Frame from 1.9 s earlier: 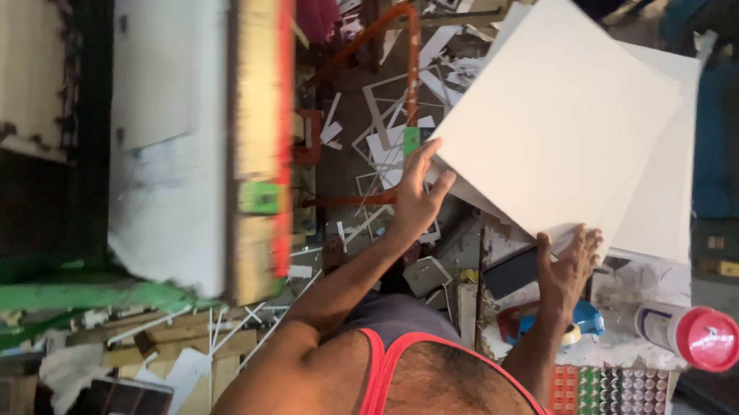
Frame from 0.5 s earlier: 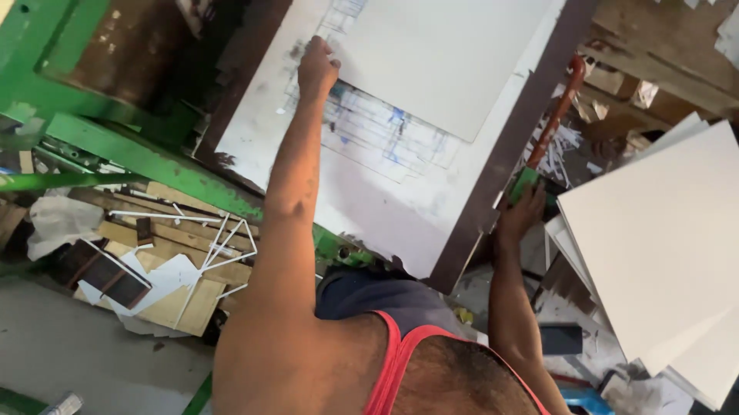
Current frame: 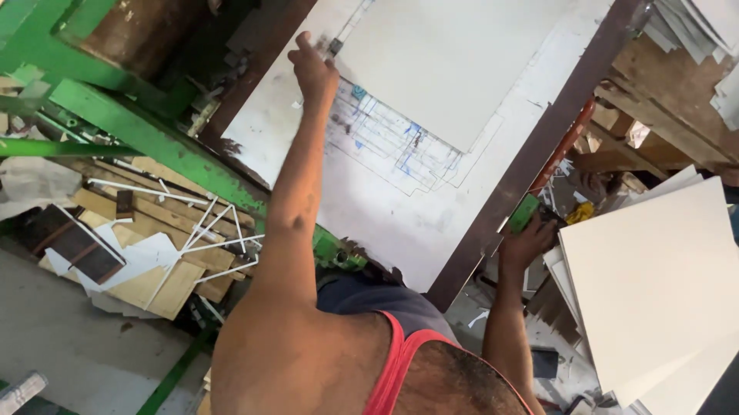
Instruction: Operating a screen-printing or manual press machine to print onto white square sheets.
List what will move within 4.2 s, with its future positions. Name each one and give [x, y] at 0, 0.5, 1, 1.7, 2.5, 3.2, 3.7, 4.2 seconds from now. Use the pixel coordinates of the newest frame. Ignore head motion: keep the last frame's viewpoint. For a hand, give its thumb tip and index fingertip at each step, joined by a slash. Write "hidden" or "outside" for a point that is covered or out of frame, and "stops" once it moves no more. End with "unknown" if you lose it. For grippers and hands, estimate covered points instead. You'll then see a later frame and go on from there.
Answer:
white square sheet: [445, 48] [414, 53] [414, 53] [414, 53] [414, 53] [414, 53] [414, 53] hidden
white square sheet: [661, 282] [661, 282] [661, 282] [661, 282] [655, 276] [617, 249] [536, 151] [486, 72]
left hand: [327, 60]/[305, 33] [452, 287]/[453, 231] [210, 120]/[212, 86] [522, 244]/[525, 237] [528, 286]/[532, 257] [516, 233]/[523, 225] [367, 151]/[384, 144] [345, 95]/[350, 87]
right hand: [511, 223]/[538, 213] [508, 226]/[535, 215] [508, 229]/[533, 219] [470, 279]/[470, 266] [564, 311]/[593, 306] [520, 304]/[553, 286] [517, 254]/[533, 237] [516, 192]/[545, 181]

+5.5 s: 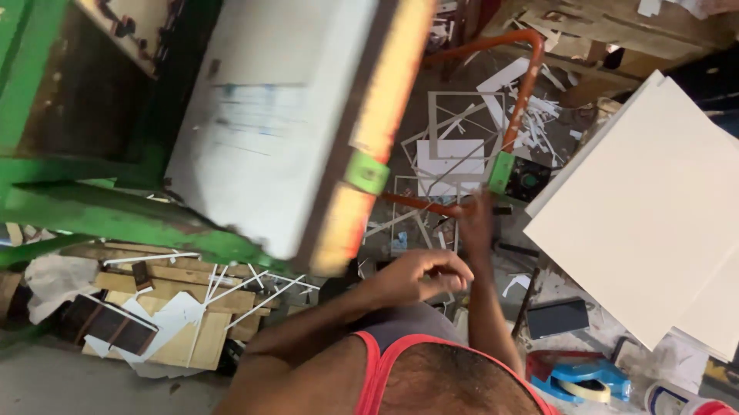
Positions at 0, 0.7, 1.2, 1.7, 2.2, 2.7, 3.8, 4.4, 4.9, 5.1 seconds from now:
white square sheet: [647, 207] [666, 195] [663, 206] [595, 166] [450, 43] [347, 20] [369, 35] stops
white square sheet: hidden hidden hidden [638, 188] [638, 188] [638, 188] [638, 188] [650, 191] [653, 191] [646, 192]
left hand: [459, 287]/[468, 279] [529, 216]/[517, 190] [512, 188]/[509, 186] [445, 205]/[444, 192] [315, 121]/[305, 94] [260, 73]/[262, 65] [490, 304]/[503, 298] [541, 202]/[540, 175] [554, 210]/[550, 193] [543, 200]/[538, 192]
right hand: [456, 209]/[473, 190] [629, 281]/[663, 290] [639, 289]/[661, 288] [615, 287]/[630, 277] [497, 160]/[524, 141] [447, 109]/[462, 95] [468, 234]/[479, 215] [645, 284]/[680, 300] [607, 271]/[634, 272] [613, 277]/[633, 273]

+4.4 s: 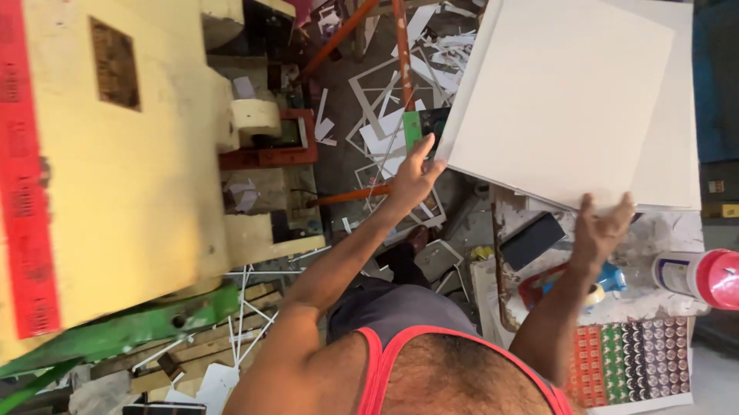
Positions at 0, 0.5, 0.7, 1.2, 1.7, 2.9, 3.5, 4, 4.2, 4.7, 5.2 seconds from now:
white square sheet: [563, 98] [552, 102] [542, 106] [404, 100] [227, 70] [52, 106] stops
white square sheet: hidden hidden hidden [526, 103] [526, 103] [526, 103] [526, 103] [519, 101] [502, 116] [425, 70] outside
left hand: [444, 159]/[435, 133] [455, 163]/[448, 148] [445, 157]/[443, 149] [309, 217]/[313, 199] [189, 163]/[178, 155] [312, 222]/[318, 214] [410, 178]/[410, 158] [417, 152]/[414, 135] [401, 150]/[402, 138] [297, 243]/[289, 213] [99, 7]/outside
right hand: [584, 194]/[629, 195] [541, 198]/[570, 187] [545, 202]/[564, 189] [517, 202]/[531, 180] [336, 132]/[354, 107] [374, 180]/[381, 156] [531, 188]/[542, 167] [536, 205]/[560, 195] [554, 211]/[577, 202] [503, 196]/[519, 170] unknown

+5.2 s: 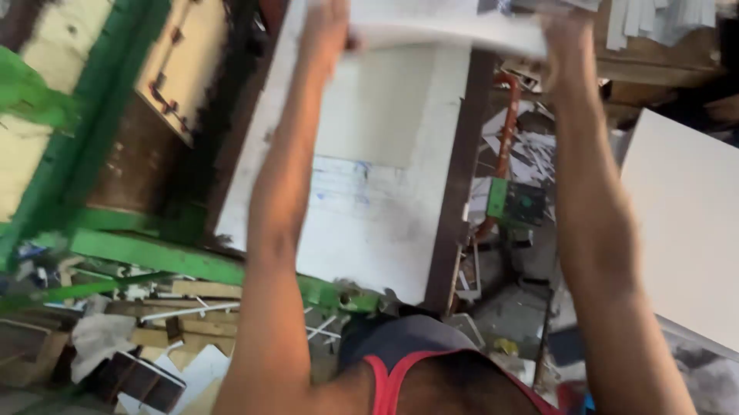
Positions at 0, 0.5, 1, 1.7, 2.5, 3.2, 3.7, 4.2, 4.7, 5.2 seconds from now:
white square sheet: [445, 29] [401, 115] [378, 95] [334, 100] [334, 100] [334, 100] [334, 100] [334, 100] hidden hidden
white square sheet: [687, 219] [687, 219] [687, 219] [687, 219] [687, 219] [667, 228] [612, 216] [497, 150] [389, 87] [353, 88]
left hand: [347, 36]/[338, 1] [318, 204]/[312, 182] [298, 135]/[284, 126] [291, 167]/[270, 156] [487, 262]/[492, 259] [579, 255]/[573, 246] [510, 251]/[510, 239] [364, 201]/[368, 187] [301, 116]/[300, 104] [285, 122]/[260, 117]

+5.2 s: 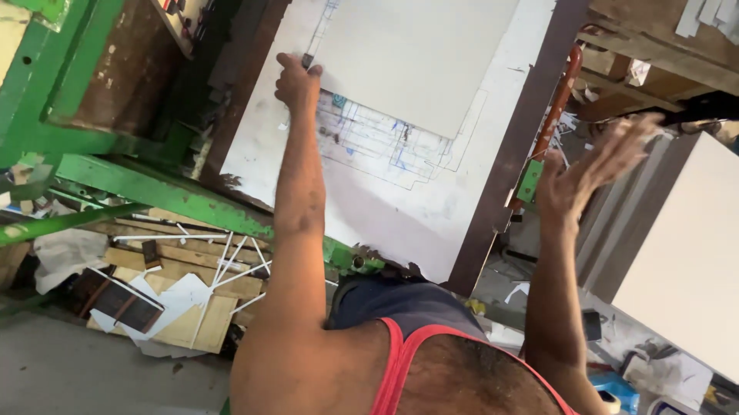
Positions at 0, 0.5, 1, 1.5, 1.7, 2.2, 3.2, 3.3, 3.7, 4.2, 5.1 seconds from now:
white square sheet: [687, 254] [687, 254] [687, 254] [688, 259] [681, 246] [661, 221] [581, 129] [566, 121] [493, 73] [404, 28] [403, 35]
left hand: [320, 70]/[292, 60] [315, 89]/[287, 73] [523, 310]/[535, 297] [595, 303]/[606, 285] [606, 269]/[601, 235] [583, 213]/[581, 211] [441, 208]/[445, 196] [422, 191]/[426, 177] [353, 120]/[352, 109] [306, 65]/[309, 54] [437, 181]/[418, 130]
right hand: [553, 163]/[621, 139] [532, 191]/[559, 186] [539, 237]/[557, 217] outside [704, 333]/[735, 356] [686, 340]/[712, 344] [592, 271]/[603, 245] [575, 258]/[592, 237] [508, 202]/[539, 181] [446, 132]/[455, 112] [537, 188]/[582, 171]

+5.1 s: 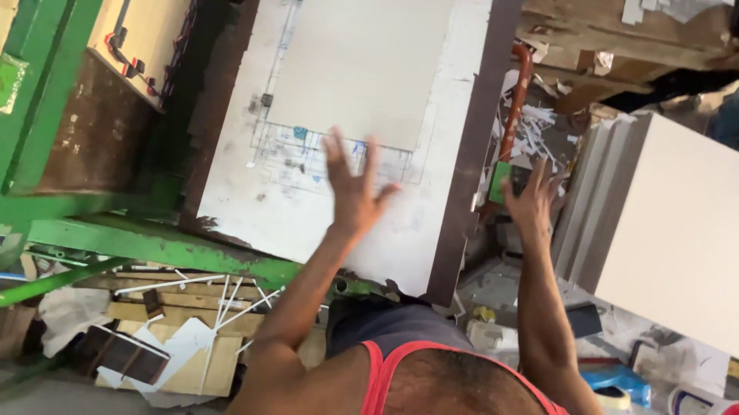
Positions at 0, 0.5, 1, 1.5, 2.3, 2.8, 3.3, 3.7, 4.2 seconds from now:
white square sheet: [681, 225] [681, 225] [681, 225] [681, 225] [681, 232] [655, 218] [669, 210] [511, 104] [389, 55]
left hand: [398, 188]/[371, 143] [501, 181]/[588, 119] [513, 209]/[578, 173] [562, 216]/[577, 160] [546, 299]/[528, 247] [584, 225]/[565, 200] [616, 243]/[610, 203] [400, 139]/[394, 119] [294, 108]/[277, 100]
right hand: [503, 184]/[542, 163] [617, 164]/[722, 138] [594, 212]/[680, 189] [567, 221]/[622, 186] outside [682, 304]/[714, 319] [691, 313]/[706, 321] [575, 203]/[604, 183] [529, 154]/[533, 139]

